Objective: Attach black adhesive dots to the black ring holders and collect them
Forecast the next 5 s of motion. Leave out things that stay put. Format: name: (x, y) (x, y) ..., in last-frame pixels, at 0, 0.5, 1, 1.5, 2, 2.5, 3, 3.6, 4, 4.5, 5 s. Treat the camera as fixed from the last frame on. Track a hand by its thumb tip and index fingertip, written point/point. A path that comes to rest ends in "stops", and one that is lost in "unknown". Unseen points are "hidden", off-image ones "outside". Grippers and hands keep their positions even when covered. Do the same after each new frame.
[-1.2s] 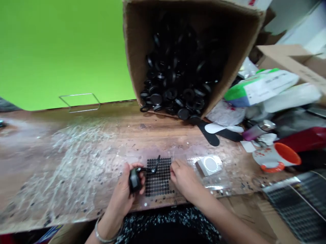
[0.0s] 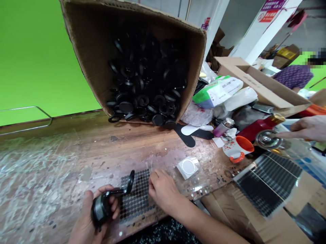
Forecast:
black ring holder: (108, 202) (108, 203) (114, 218) (118, 225) (116, 234) (112, 223) (115, 217) (124, 217) (116, 216) (120, 231) (105, 212)
left hand: (99, 189)/(111, 190) (96, 190)/(111, 191) (99, 198)/(118, 195) (107, 200)/(126, 203) (108, 201)/(129, 207) (96, 203)/(117, 209) (97, 199)/(118, 204) (106, 204)/(125, 208) (102, 198)/(119, 203) (98, 215)/(118, 226) (77, 199)/(99, 207)
right hand: (153, 185)/(150, 184) (154, 184)/(151, 186) (141, 200)/(140, 206) (129, 206)/(128, 215) (130, 224)/(116, 223) (154, 191)/(153, 195) (153, 195)/(150, 200) (141, 202)/(139, 207) (142, 217)/(131, 205) (141, 200)/(142, 186) (152, 191)/(150, 196)

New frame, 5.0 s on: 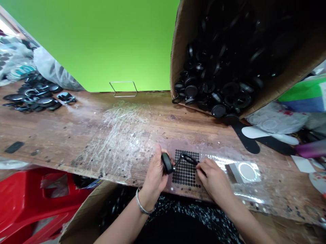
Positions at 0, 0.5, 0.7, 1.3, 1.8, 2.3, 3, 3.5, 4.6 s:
black ring holder: (173, 162) (172, 167) (172, 170) (176, 178) (167, 167) (169, 169) (174, 177) (166, 172) (142, 165)
left hand: (160, 144)/(168, 157) (160, 147)/(167, 159) (161, 148)/(168, 163) (167, 153)/(174, 168) (158, 150)/(163, 161) (160, 150)/(165, 162) (170, 155)/(173, 169) (161, 153)/(162, 163) (148, 172)/(146, 153)
right hand: (200, 168)/(197, 171) (202, 170)/(200, 173) (201, 176)/(201, 180) (186, 183)/(181, 184) (203, 172)/(201, 172) (197, 171)/(194, 172) (189, 169)/(187, 172) (185, 181)/(177, 170) (148, 159)/(147, 155)

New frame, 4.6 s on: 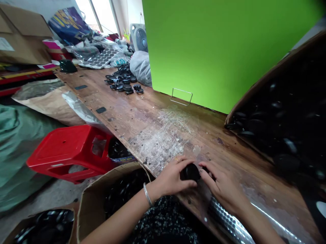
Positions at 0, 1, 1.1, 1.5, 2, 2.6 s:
black ring holder: (192, 173) (196, 169) (197, 170) (196, 171) (189, 172) (180, 171)
left hand: (197, 183)/(197, 162) (198, 181)/(195, 158) (198, 182)/(196, 159) (198, 184)/(197, 160) (191, 184)/(191, 163) (186, 184)/(188, 160)
right hand: (202, 170)/(197, 165) (222, 178)/(206, 167) (222, 179)/(206, 168) (218, 181)/(207, 172) (198, 168)/(197, 172) (178, 163)/(176, 156)

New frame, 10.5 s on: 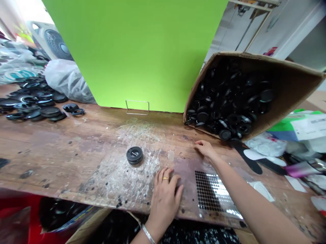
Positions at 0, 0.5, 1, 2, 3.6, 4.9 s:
black ring holder: (187, 122) (189, 122) (188, 121) hidden (205, 192) (207, 196)
left hand: (179, 186)/(181, 181) (176, 185)/(179, 179) (174, 177)/(172, 169) unknown
right hand: (193, 143)/(194, 142) (183, 123)/(184, 124) (183, 126)/(182, 127) (221, 189)/(219, 193) (221, 207)/(215, 201) (229, 188)/(228, 190)

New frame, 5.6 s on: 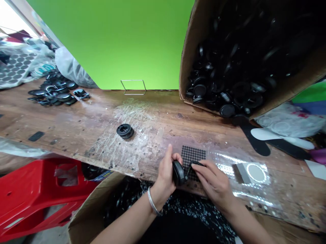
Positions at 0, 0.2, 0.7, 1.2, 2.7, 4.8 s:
black ring holder: (182, 172) (193, 166) (177, 152) (175, 162) (178, 164) hidden
left hand: (171, 144)/(181, 163) (199, 166)/(198, 154) (171, 141)/(178, 146) (168, 143)/(178, 155) (172, 145)/(177, 156) unknown
right hand: (200, 171)/(192, 166) (207, 166)/(203, 167) (210, 160)/(209, 162) (208, 161)/(207, 164) (206, 173)/(203, 174) (175, 157)/(174, 144)

